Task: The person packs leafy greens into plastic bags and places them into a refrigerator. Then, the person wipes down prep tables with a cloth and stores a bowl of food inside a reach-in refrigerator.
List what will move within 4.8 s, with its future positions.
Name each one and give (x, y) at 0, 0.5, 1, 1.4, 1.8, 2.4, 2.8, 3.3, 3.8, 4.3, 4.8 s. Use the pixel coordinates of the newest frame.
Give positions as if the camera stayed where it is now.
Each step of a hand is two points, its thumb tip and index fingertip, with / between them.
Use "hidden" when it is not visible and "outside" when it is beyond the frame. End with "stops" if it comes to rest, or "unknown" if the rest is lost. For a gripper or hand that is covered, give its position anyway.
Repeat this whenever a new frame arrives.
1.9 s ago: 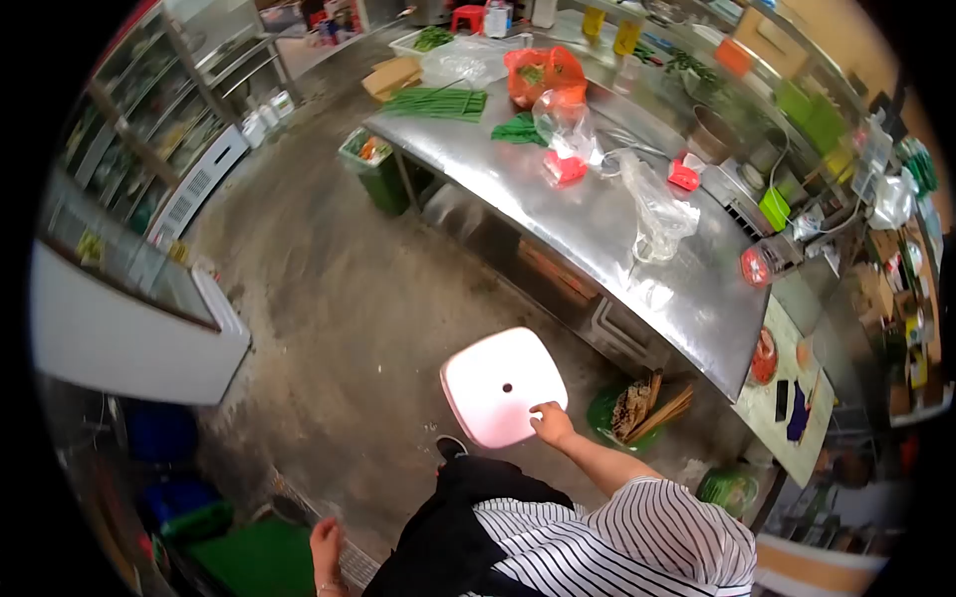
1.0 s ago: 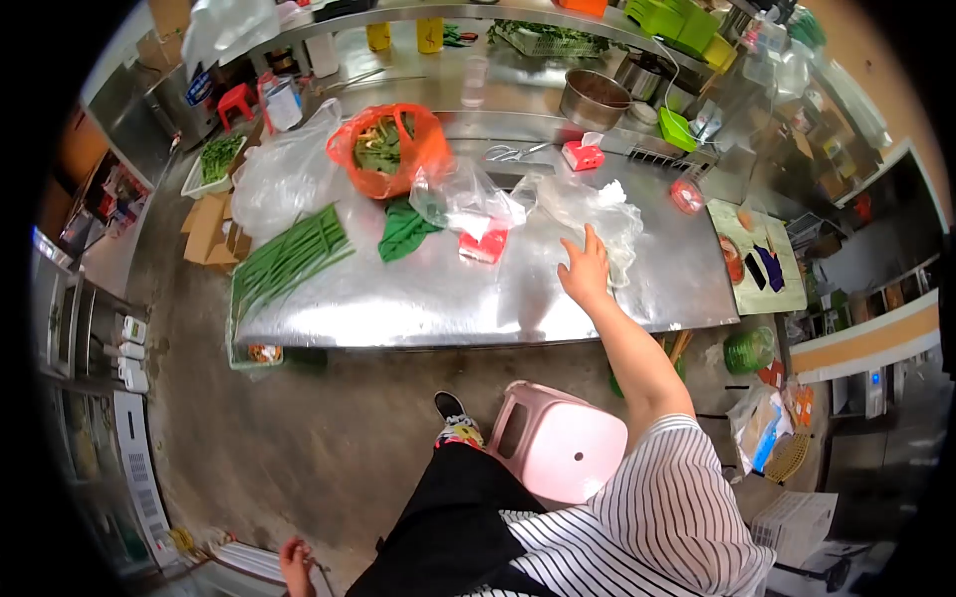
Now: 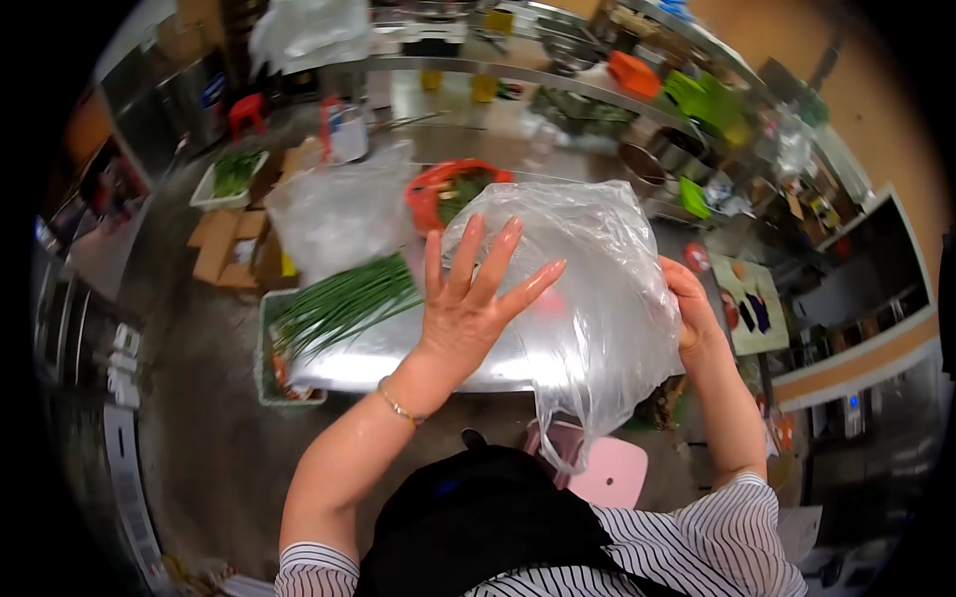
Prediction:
clear plastic bag: (575, 296) (312, 414) (163, 426) (99, 325) (129, 318) (110, 219) (136, 174) (195, 176) (204, 177) stops
left hand: (494, 283)/(541, 261) (209, 434)/(204, 422) (106, 402)/(108, 400) (73, 354)/(69, 339) (95, 318)/(99, 307) (93, 223)/(96, 219) (151, 168)/(154, 164) (204, 184)/(207, 185) (207, 184)/(212, 184) stops
right hand: (656, 277)/(632, 255) (309, 360)/(308, 353) (169, 413)/(164, 398) (99, 322)/(85, 302) (128, 324)/(135, 321) (123, 199)/(125, 198) (170, 185)/(178, 180) (240, 176)/(255, 162) (245, 184)/(249, 184) (217, 182)/(224, 184) (223, 183)/(228, 181)

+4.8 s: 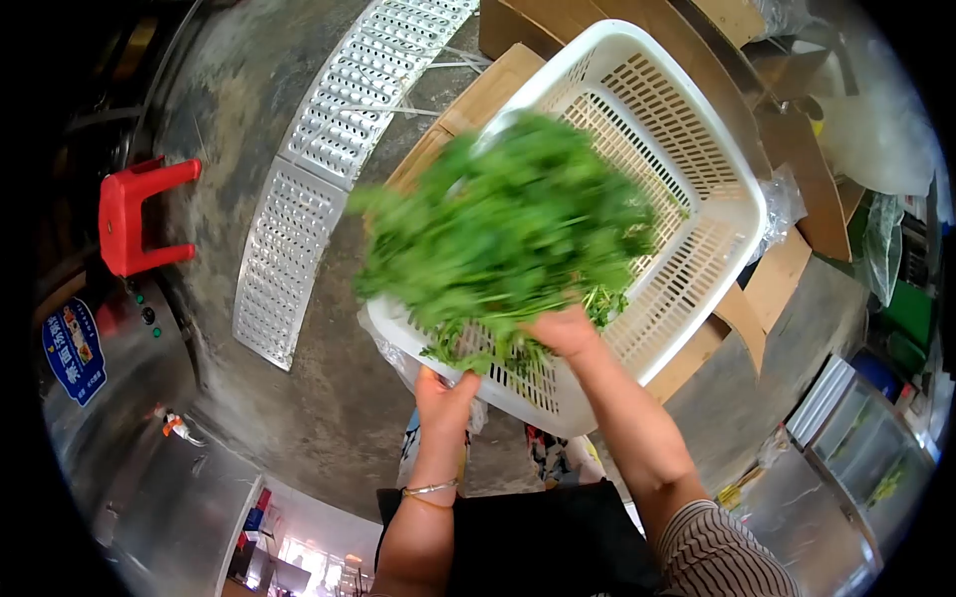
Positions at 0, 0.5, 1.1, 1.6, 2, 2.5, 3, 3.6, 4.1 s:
clear plastic bag: (397, 358) (402, 412) hidden hidden hidden hidden hidden hidden outside
bunch of cilantro: (505, 239) (806, 268) hidden hidden hidden hidden hidden hidden outside
left hand: (476, 367)/(461, 340) (383, 455)/(354, 428) unknown
right hand: (503, 296)/(504, 268) (793, 276)/(739, 233) unknown

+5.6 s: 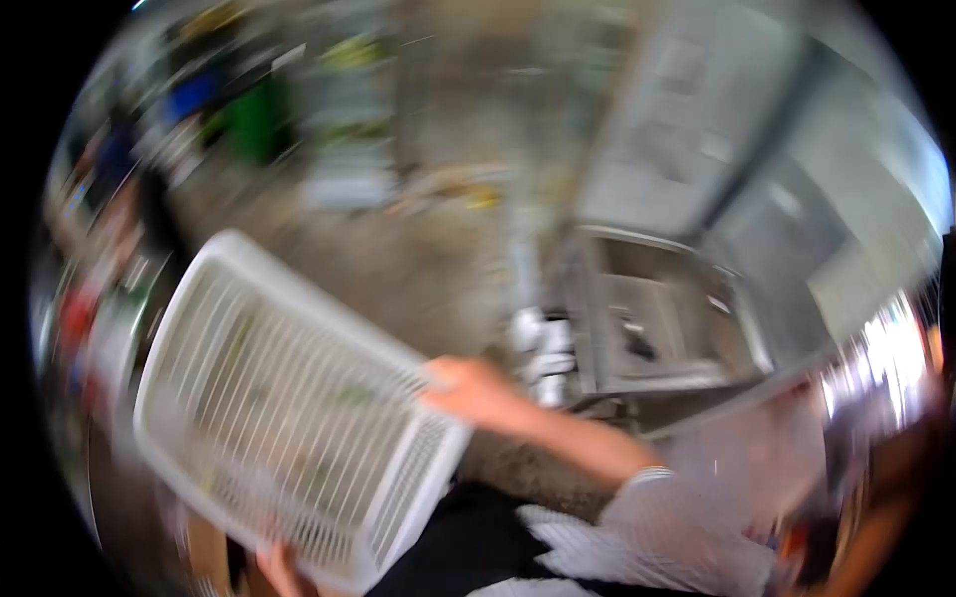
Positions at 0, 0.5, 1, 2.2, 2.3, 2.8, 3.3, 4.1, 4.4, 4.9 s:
white slotted plastic basket: (299, 410) (332, 402) (358, 396) (271, 423) (275, 426) (267, 459) (293, 463) (308, 468) (309, 443) (302, 477)
small loose cilantro sprigs: (314, 410) (333, 404) (350, 397) (361, 410) (353, 425) (365, 418) (389, 410) (364, 380) (384, 441) (402, 512)

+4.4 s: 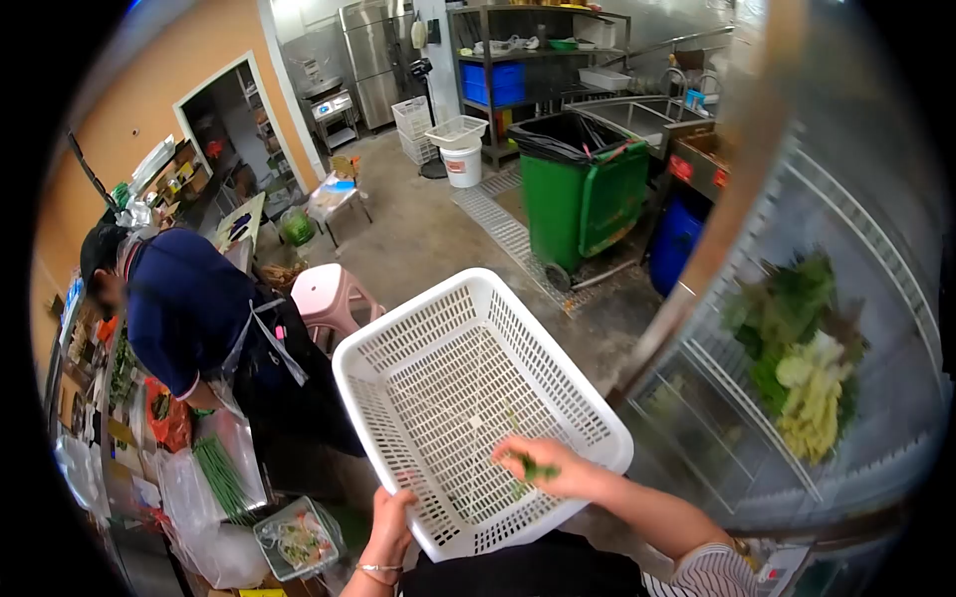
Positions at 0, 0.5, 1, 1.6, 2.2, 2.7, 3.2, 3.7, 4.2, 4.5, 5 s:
clear plastic bag: hidden hidden hidden (434, 308) (434, 281) (474, 272) (474, 239) (453, 245) (434, 206) (433, 208) (434, 233)
bunch of cilantro: hidden hidden hidden (425, 306) (433, 282) (473, 273) (475, 241) (451, 248) (428, 208) (430, 208) (432, 234)
white slotted plastic basket: (478, 415) (473, 415) (479, 400) (648, 188) (654, 159) (631, 168) (558, 147) (548, 149) (531, 141) (531, 141) (505, 143)
small loose cilantro sprigs: (530, 467) (518, 549) (518, 533) hidden hidden hidden (570, 211) (570, 209) (439, 226) hidden hidden
left hand: (413, 501)/(417, 477) (411, 483)/(417, 460) (364, 449)/(394, 443) (387, 273)/(400, 284) (383, 259)/(391, 266) (444, 255)/(450, 259) (436, 234)/(437, 233) (420, 235)/(416, 230) (410, 210)/(405, 195) (395, 210)/(390, 196) (405, 213)/(413, 222)
right hand: (511, 469)/(500, 460) (508, 541)/(505, 517) (516, 518)/(519, 519) (717, 234)/(709, 225) (706, 205)/(699, 201) (714, 183)/(702, 181) (574, 199)/(575, 194) (557, 212)/(564, 192) (445, 235)/(442, 224) (500, 206)/(494, 184) (549, 184)/(541, 181)

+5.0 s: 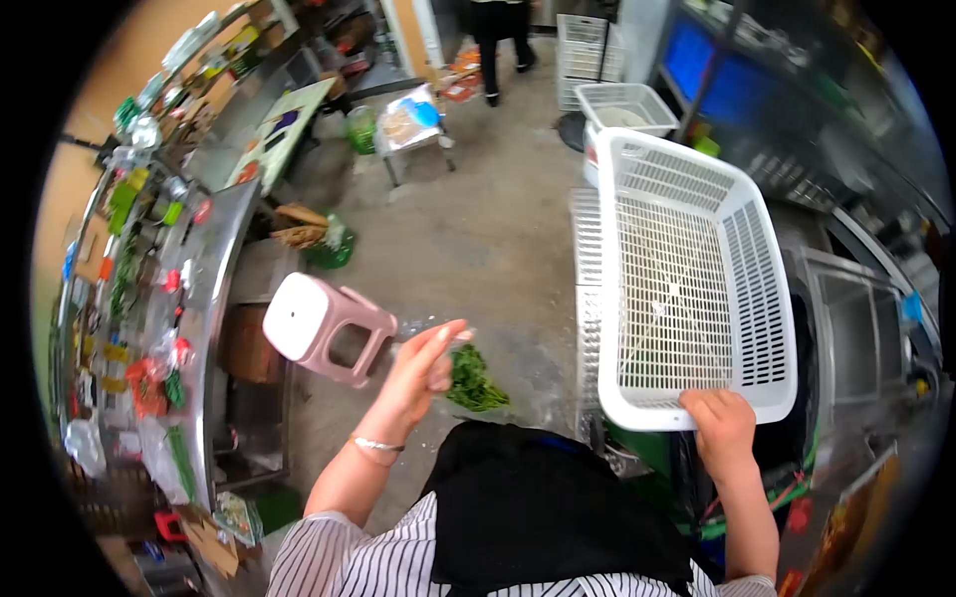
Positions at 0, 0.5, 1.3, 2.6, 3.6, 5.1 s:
clear plastic bag: (478, 381) hidden hidden hidden (568, 192) hidden
white slotted plastic basket: (690, 287) (505, 161) (489, 127) (539, 112) (547, 123) (492, 43)
off-white slotted plastic basket: (624, 110) (624, 110) (624, 110) (789, 63) (858, 343) (494, 93)
left hand: (445, 328)/(464, 323) (452, 233)/(460, 236) (455, 151)/(455, 165) (510, 112)/(511, 125) (491, 134)/(497, 148) (448, 81)/(455, 94)
right hand: (697, 412)/(691, 400) (562, 246)/(559, 239) (591, 131)/(595, 126) (719, 110)/(728, 103) (819, 411)/(817, 423) (559, 50)/(553, 49)

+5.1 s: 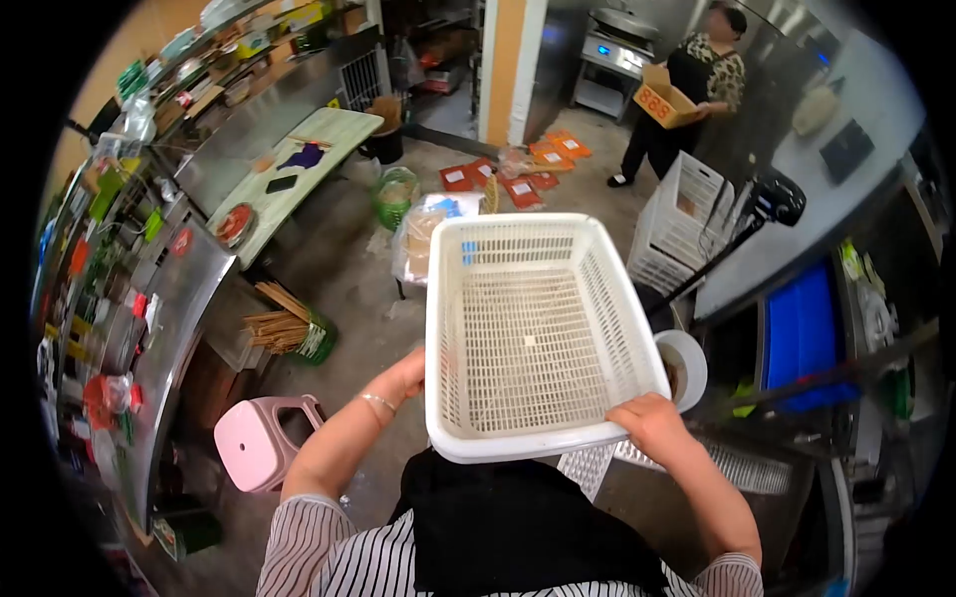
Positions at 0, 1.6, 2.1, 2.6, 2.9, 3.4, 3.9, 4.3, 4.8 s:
clear plastic bag: hidden hidden hidden hidden (178, 424) (159, 395) (191, 337) (155, 296) (125, 307)
bunch of cilantro: hidden hidden hidden hidden (181, 421) (163, 392) (196, 329) (158, 289) (131, 298)
off-white slotted plastic basket: (538, 331) hidden hidden hidden (242, 333) (242, 333) (242, 333) (242, 333) hidden

